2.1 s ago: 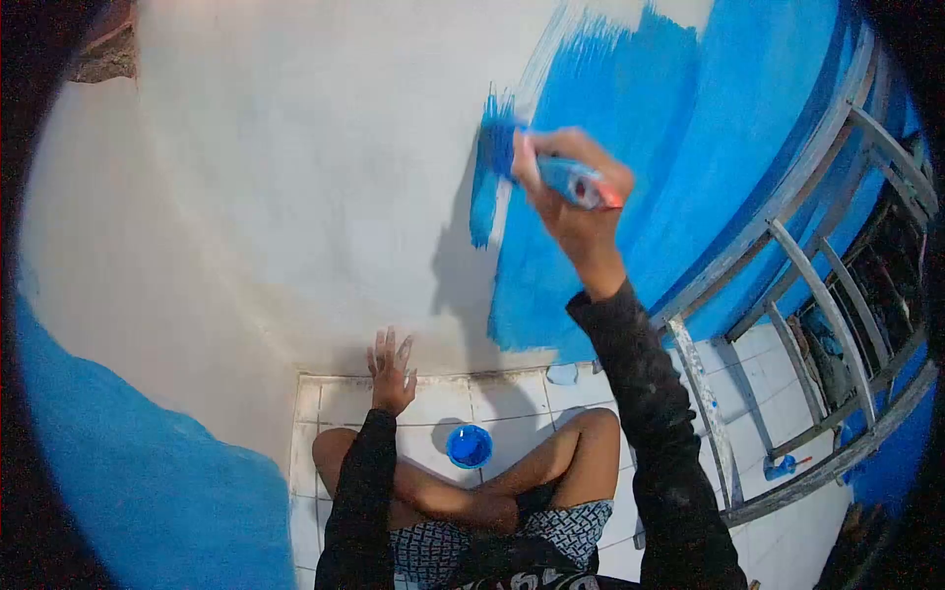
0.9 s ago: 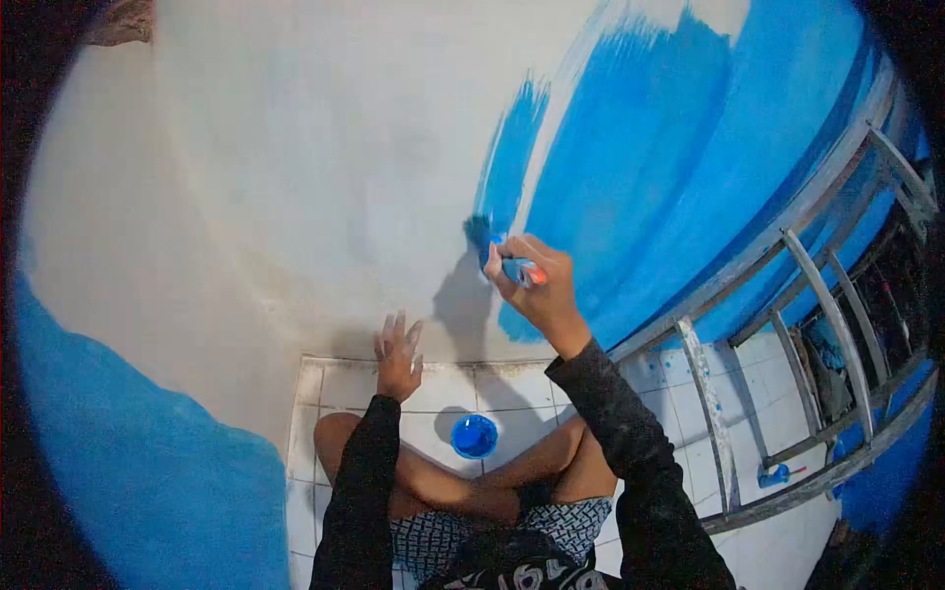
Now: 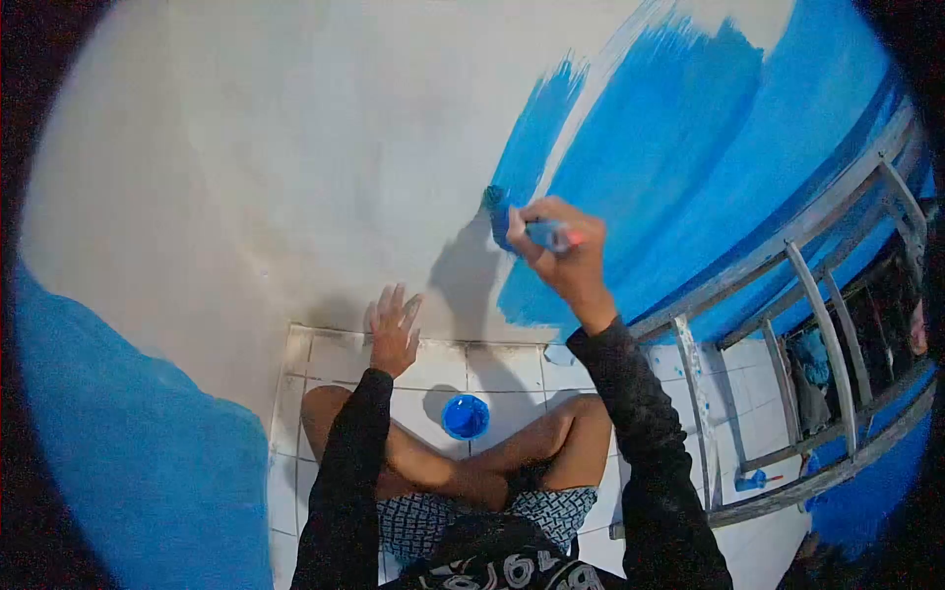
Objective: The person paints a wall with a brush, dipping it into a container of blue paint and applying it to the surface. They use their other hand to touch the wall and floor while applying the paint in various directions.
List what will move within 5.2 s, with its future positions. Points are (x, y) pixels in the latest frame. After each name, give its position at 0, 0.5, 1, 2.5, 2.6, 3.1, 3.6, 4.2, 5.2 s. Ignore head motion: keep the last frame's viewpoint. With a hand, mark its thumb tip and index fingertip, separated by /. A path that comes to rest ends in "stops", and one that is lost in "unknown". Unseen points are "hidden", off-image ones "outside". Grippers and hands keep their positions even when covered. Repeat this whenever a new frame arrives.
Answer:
blue paintbrush with red handle tip: (529, 227) (560, 201) (609, 115) (556, 212) (612, 151) (539, 255) (653, 141) (644, 124) (680, 110)
right hand: (515, 221)/(524, 225) (540, 206)/(549, 187) (574, 92)/(586, 106) (543, 201)/(551, 198) (588, 129)/(596, 133) (530, 251)/(536, 240) (641, 106)/(642, 119) (626, 98)/(627, 115) (656, 76)/(658, 91)

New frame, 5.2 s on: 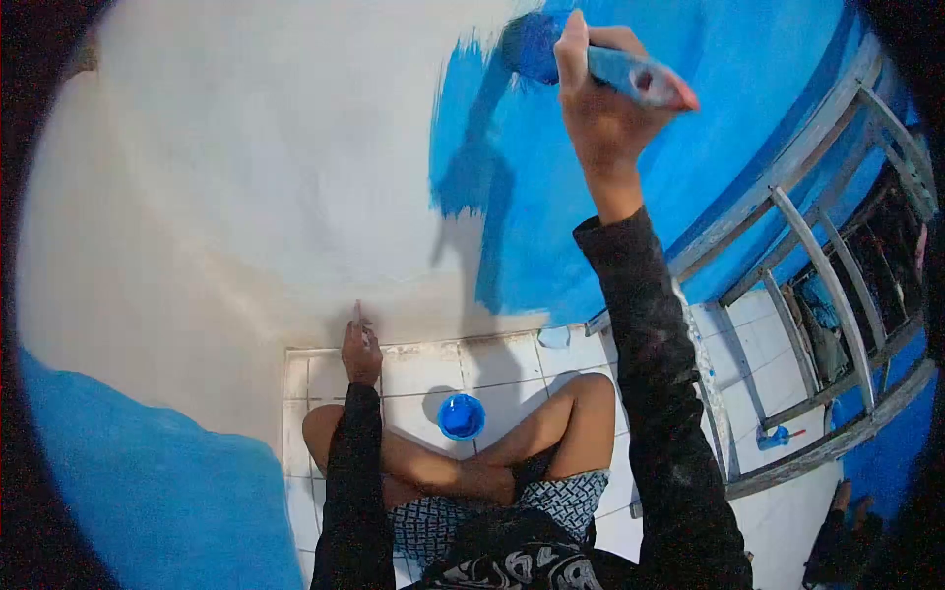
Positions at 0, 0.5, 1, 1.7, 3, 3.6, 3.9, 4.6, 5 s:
blue paintbrush with red handle tip: (594, 63) (526, 227) (591, 104) (598, 76) (508, 245) (499, 300) (542, 220) (516, 268) (493, 304)
left hand: (367, 332)/(357, 301) (370, 333)/(358, 303) (365, 328)/(357, 301) (369, 331)/(357, 302) (381, 334)/(356, 304) (388, 338)/(358, 305) stops
right hand: (556, 33)/(563, 50) (509, 210)/(515, 212) (567, 70)/(572, 80) (568, 34)/(567, 52) (490, 238)/(494, 235) (497, 299)/(498, 295) (520, 197)/(523, 205) (507, 250)/(510, 255) (492, 293)/(492, 295)

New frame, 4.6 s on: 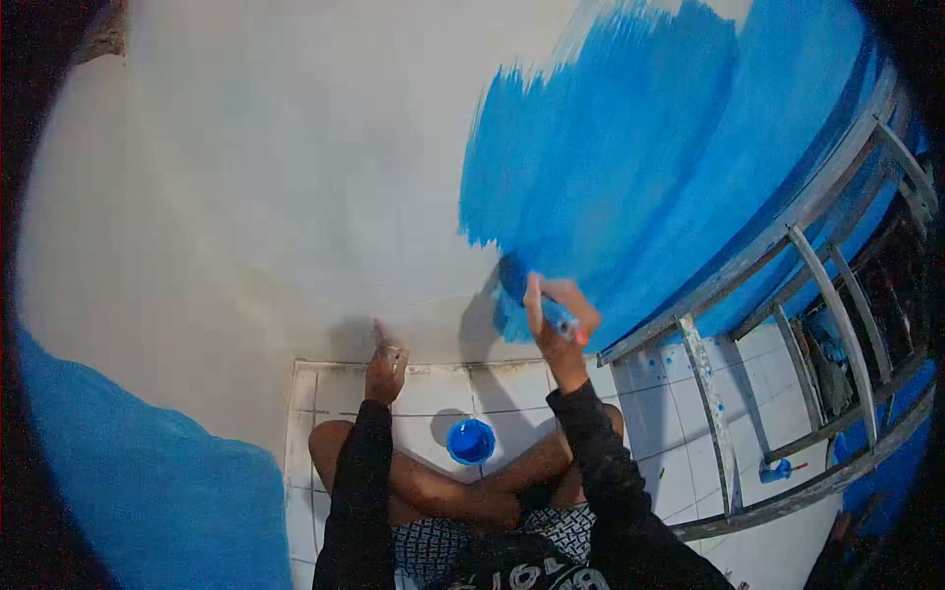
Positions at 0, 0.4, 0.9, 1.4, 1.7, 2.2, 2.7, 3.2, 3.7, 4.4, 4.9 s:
blue paintbrush with red handle tip: (542, 301) (515, 334) (556, 264) (521, 314) (561, 248) (493, 345) (552, 291) (493, 348) (528, 329) (499, 350) (501, 341)
right hand: (534, 282)/(537, 287) (513, 323)/(514, 325) (548, 236)/(548, 242) (514, 302)/(516, 293) (548, 227)/(554, 226) (487, 351)/(490, 335) (541, 280)/(554, 273) (485, 352)/(489, 339) (522, 318)/(529, 318) (498, 351)/(499, 340) (503, 344)/(502, 339)

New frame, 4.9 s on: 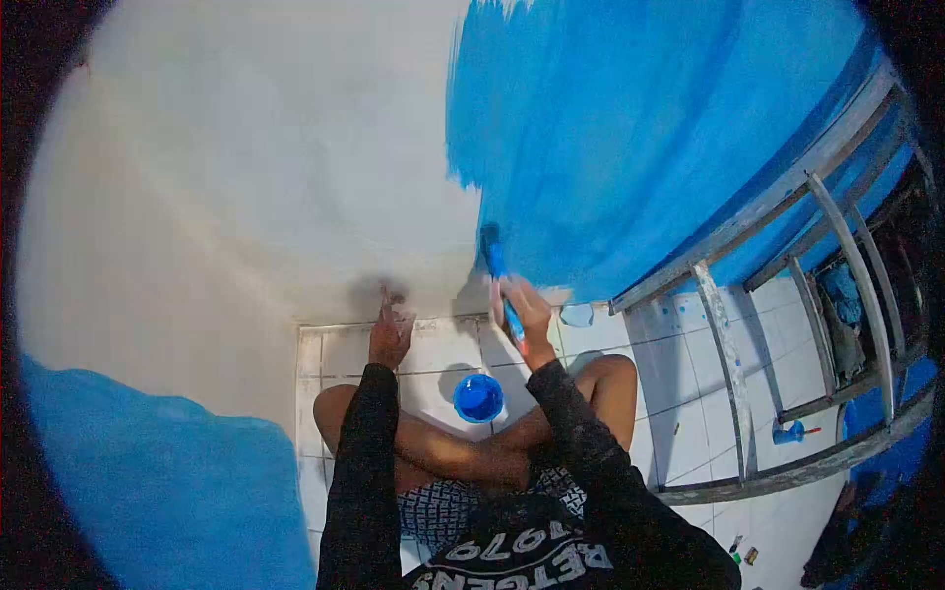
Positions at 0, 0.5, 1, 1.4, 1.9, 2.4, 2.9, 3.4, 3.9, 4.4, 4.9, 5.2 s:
blue paintbrush with red handle tip: (503, 291) (532, 266) (495, 313) (519, 242) (492, 304) (509, 247) (486, 311) (499, 232) (481, 307) (495, 300) (479, 294) (486, 309)
right hand: (506, 293)/(504, 288) (517, 259)/(524, 245) (489, 320)/(491, 303) (503, 228)/(508, 221) (487, 311)/(491, 293) (500, 234)/(506, 235) (483, 316)/(485, 312) (495, 215)/(500, 220) (472, 310)/(476, 302) (482, 291)/(489, 284) (478, 292)/(478, 284) (481, 306)/(485, 305)

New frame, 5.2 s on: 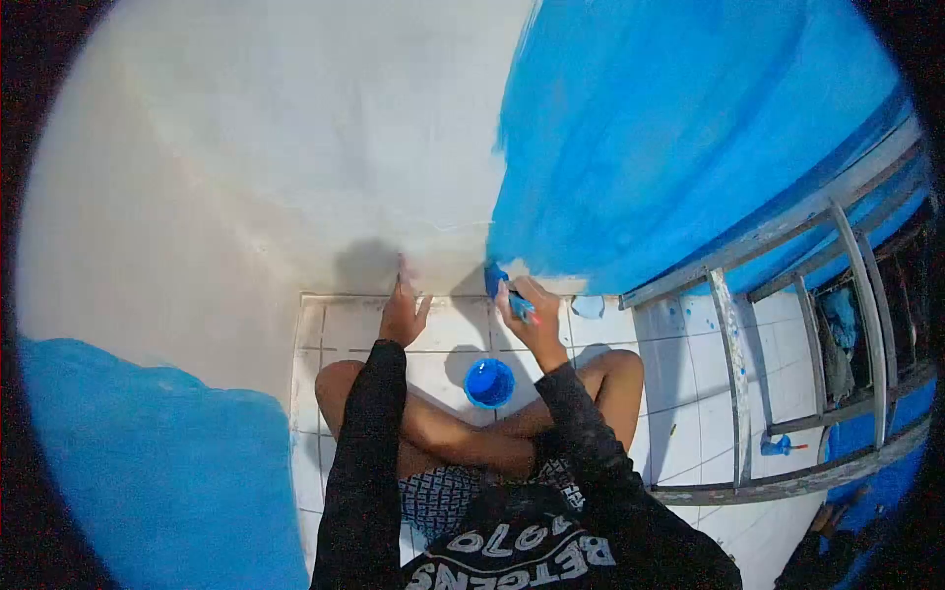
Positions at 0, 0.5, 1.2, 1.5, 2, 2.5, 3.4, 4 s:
blue paintbrush with red handle tip: (511, 294) (526, 252) (520, 289) (545, 207) (523, 217) (517, 257) (509, 252) (488, 284)
right hand: (506, 289)/(511, 288) (525, 243)/(528, 248) (512, 286)/(520, 285) (524, 194)/(540, 203) (513, 211)/(518, 203) (501, 249)/(505, 240) (499, 237)/(503, 234) (484, 293)/(485, 281)

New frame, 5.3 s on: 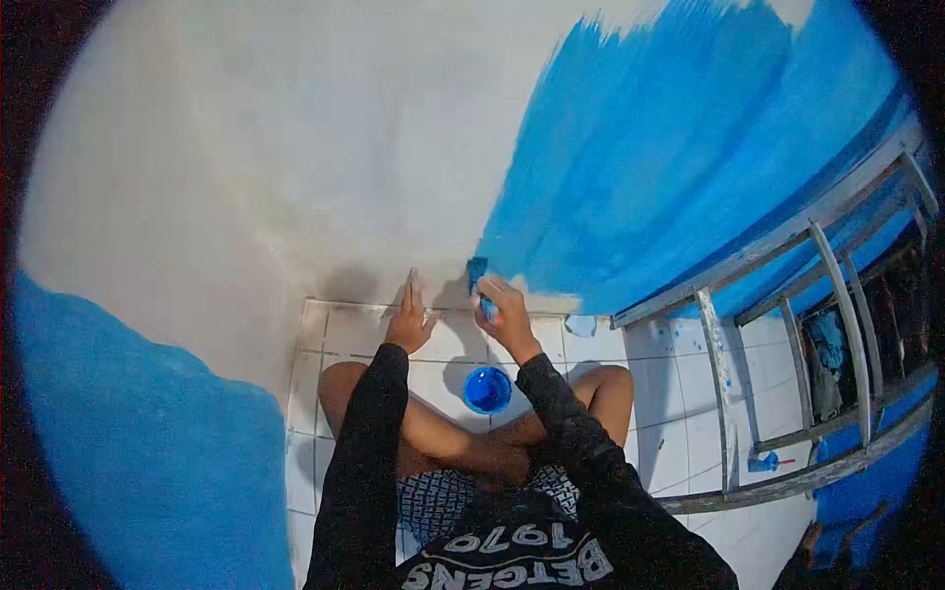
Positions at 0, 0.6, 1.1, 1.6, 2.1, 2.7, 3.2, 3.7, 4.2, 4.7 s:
blue paintbrush with red handle tip: (481, 291) (580, 192) (496, 298) (529, 305) (564, 346) (563, 373) (500, 384) (532, 381) (545, 389) (554, 382)
left hand: (437, 313)/(412, 270) (438, 315)/(415, 275) (436, 316)/(415, 278) (431, 322)/(419, 283) (436, 328)/(426, 290) (437, 317)/(431, 281) (424, 314)/(416, 277) stops
right hand: (475, 304)/(478, 292) (565, 166)/(569, 167) (495, 309)/(485, 294) (527, 324)/(519, 302) (591, 342)/(579, 352) (565, 368)/(566, 363) (487, 386)/(497, 378) (524, 374)/(527, 382) (543, 383)/(548, 386) (543, 374)/(549, 378)

